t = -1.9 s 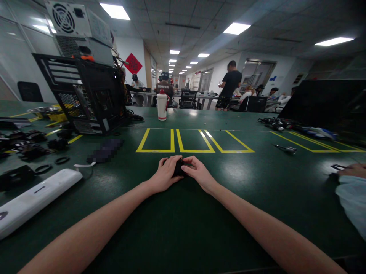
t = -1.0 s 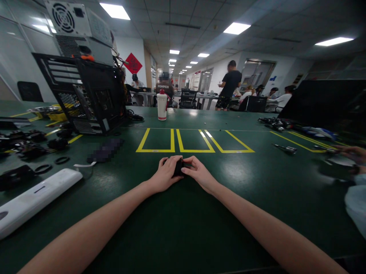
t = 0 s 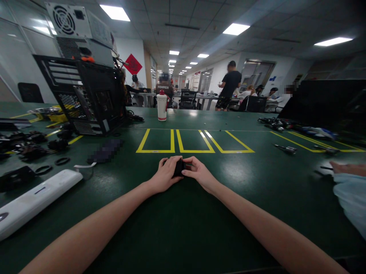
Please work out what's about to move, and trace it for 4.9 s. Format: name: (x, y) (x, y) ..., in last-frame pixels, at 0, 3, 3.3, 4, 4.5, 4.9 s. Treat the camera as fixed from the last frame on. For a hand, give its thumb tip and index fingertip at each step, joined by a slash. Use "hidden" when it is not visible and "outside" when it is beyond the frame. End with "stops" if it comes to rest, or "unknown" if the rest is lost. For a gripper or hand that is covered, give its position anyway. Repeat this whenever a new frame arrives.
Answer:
right hand: (184, 172)/(184, 162) (219, 212)/(215, 203) (199, 217)/(192, 209) (182, 164)/(180, 158) (184, 163)/(181, 158) (183, 167)/(181, 160)

